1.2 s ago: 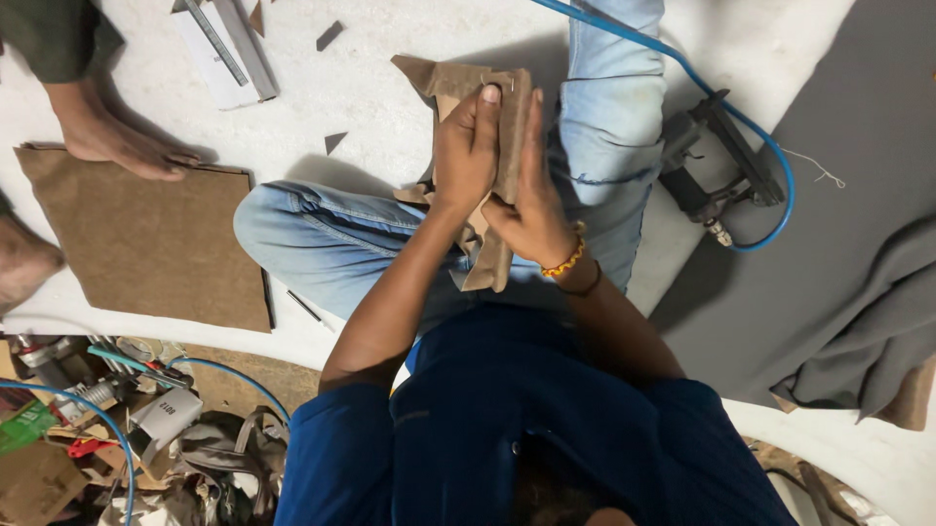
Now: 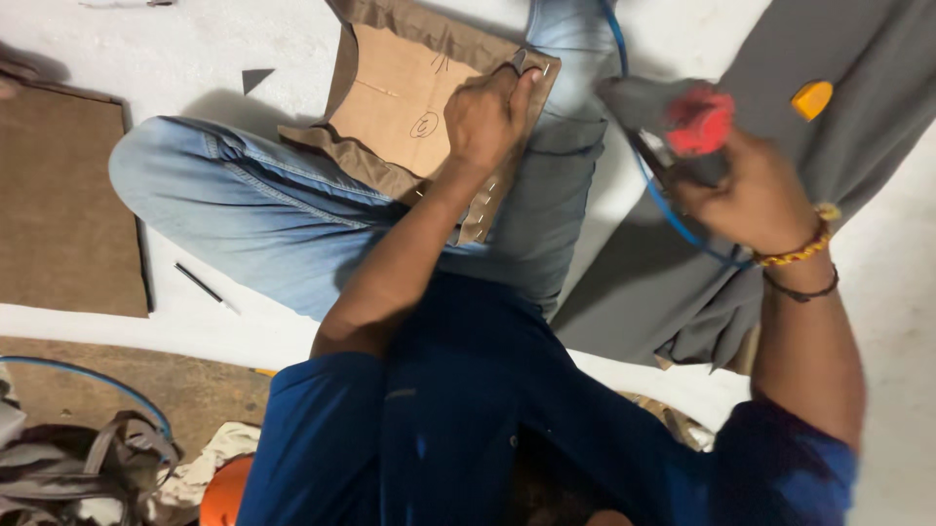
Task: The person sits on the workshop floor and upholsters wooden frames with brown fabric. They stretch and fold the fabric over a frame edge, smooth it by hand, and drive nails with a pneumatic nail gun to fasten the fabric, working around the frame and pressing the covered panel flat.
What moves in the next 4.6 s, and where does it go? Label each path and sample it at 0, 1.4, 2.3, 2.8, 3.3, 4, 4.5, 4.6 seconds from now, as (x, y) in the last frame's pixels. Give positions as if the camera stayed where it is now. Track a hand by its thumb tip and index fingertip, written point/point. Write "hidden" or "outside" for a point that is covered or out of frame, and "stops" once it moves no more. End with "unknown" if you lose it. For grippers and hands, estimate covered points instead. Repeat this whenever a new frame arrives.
wooden panel covered in brown fabric: (427, 107) (419, 108) (499, 116) (507, 117) (488, 109) stops
black and red pneumatic nail gun: (676, 129) (700, 148) (643, 182) (643, 182) (633, 170) (645, 116) (621, 123) (640, 130)
left hand: (533, 74)/(514, 89) (536, 118)/(507, 110) (552, 108)/(529, 124) (570, 110)/(553, 124) (590, 95)/(560, 117) (603, 88)/(584, 101) (596, 96)/(585, 96) (597, 96)/(582, 96)
right hand: (676, 181)/(688, 130) (672, 196)/(708, 154) (494, 198)/(561, 115) (542, 196)/(596, 127) (594, 194)/(604, 179) (688, 173)/(692, 115) (670, 180)/(691, 144) (680, 184)/(703, 139)

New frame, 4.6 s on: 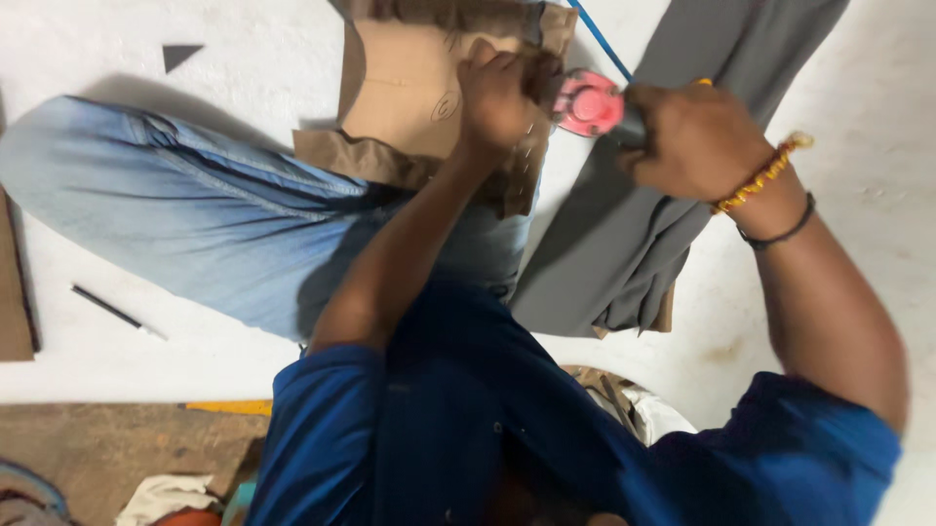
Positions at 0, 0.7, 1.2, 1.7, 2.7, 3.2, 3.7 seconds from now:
wooden panel covered in brown fabric: (439, 95) (442, 91) (380, 66) (307, 50) (382, 182) (380, 179) (354, 166)
black and red pneumatic nail gun: (594, 107) (561, 169) (567, 181) stops
left hand: (546, 80)/(532, 81) (509, 211)/(529, 131) (366, 198)/(355, 139) (276, 158)/(245, 80) (200, 60)/(244, 67) (236, 99)/(262, 59) (236, 43)/(270, 49)
right hand: (630, 154)/(646, 114) (526, 183)/(529, 178) (361, 205)/(328, 160) outside (469, 29)/(449, 42) (439, 72)/(434, 26) (375, 66)/(359, 27)

